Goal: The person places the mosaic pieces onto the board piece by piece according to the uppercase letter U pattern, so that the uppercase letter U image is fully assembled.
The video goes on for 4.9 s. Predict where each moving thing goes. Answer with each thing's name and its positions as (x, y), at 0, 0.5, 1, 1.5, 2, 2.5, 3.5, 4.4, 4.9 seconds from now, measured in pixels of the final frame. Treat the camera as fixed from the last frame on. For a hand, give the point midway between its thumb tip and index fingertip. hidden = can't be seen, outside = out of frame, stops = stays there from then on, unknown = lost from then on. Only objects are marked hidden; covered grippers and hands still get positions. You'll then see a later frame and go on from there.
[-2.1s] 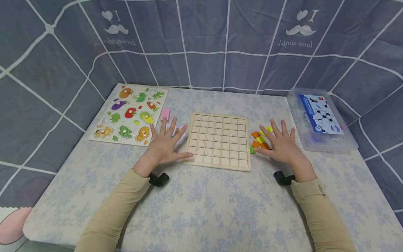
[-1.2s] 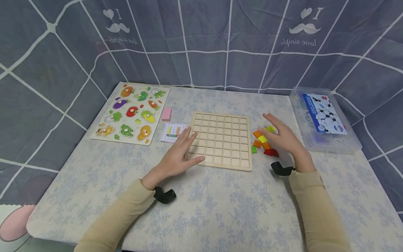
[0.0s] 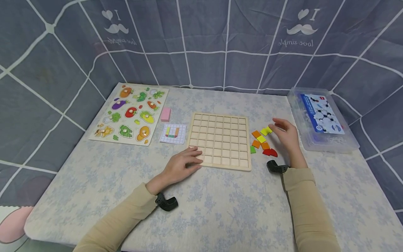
yellow square tile: (269, 130) (269, 128) (270, 128) (269, 129) (269, 129) (270, 128) (235, 118) (204, 124) (204, 125)
right hand: (271, 121) (271, 125) (270, 127) (271, 128) (270, 129) (271, 128) (236, 117) (203, 123) (203, 123)

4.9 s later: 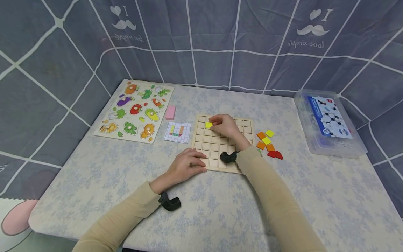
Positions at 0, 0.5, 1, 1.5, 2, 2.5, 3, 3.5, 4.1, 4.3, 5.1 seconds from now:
green square tile: (259, 152) (259, 152) (259, 152) (259, 152) (259, 152) (259, 152) (259, 152) (259, 152) hidden hidden (261, 162)
right hand: (208, 123) (207, 123) (206, 123) (212, 120) (241, 116) (254, 133) (257, 148) (256, 159) (253, 166) (254, 166) (261, 163)

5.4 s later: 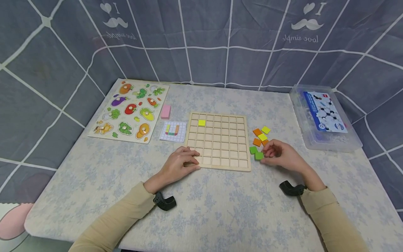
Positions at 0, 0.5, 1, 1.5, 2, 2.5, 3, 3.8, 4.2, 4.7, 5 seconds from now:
green square tile: (259, 156) (265, 148) (268, 137) (243, 126) (218, 128) (210, 136) (209, 142) stops
right hand: (261, 156) (268, 149) (272, 138) (246, 127) (220, 129) (210, 137) (208, 142) stops

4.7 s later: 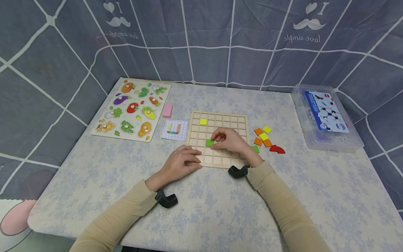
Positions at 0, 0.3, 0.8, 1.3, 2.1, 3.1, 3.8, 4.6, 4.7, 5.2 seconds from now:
right hand: (209, 143) (209, 143) (220, 134) (245, 123) (269, 141) (269, 145) stops

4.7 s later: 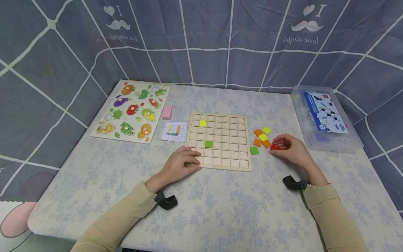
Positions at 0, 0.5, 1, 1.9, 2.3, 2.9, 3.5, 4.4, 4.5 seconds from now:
red quarter-circle tile: (274, 147) (273, 147) (270, 144) (234, 137) (213, 136) (203, 140) stops
right hand: (270, 147) (270, 146) (267, 144) (230, 137) (209, 137) (198, 141) (197, 143) (200, 142) (202, 140)

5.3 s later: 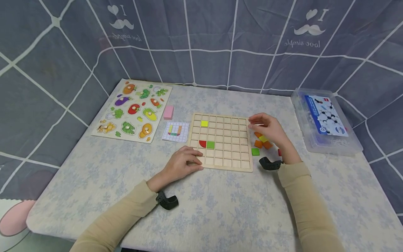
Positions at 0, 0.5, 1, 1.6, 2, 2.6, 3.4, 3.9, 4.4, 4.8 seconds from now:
yellow square tile: (267, 132) (267, 132) (267, 132) (267, 131) (267, 132) (267, 132) (256, 127) (233, 122) (213, 122) (205, 126)
right hand: (247, 122) (262, 123) (265, 127) (266, 130) (266, 130) (266, 131) (253, 126) (230, 121) (210, 121) (202, 125)

